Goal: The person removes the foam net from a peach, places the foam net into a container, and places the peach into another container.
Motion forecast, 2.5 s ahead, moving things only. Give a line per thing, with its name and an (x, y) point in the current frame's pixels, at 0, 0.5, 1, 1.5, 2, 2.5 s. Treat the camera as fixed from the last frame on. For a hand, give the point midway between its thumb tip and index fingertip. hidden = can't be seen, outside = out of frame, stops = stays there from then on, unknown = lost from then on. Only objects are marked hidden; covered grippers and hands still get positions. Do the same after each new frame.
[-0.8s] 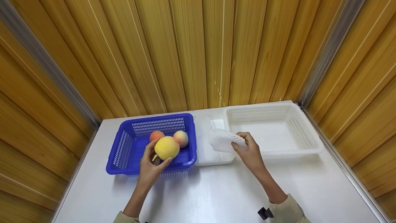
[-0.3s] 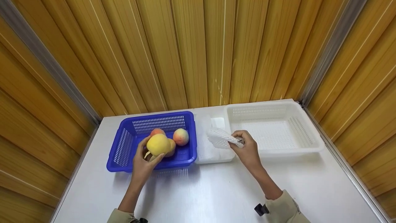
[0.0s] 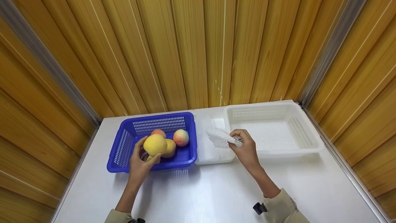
large yellow peach: (155, 145) (148, 146) (141, 144) (136, 141) (139, 141) hidden
white foam net: (222, 138) (222, 137) (216, 139) (211, 139) (206, 143) hidden
left hand: (157, 147) (149, 148) (143, 146) (137, 142) (140, 141) unknown
right hand: (233, 141) (228, 142) (223, 143) (219, 137) (211, 149) unknown

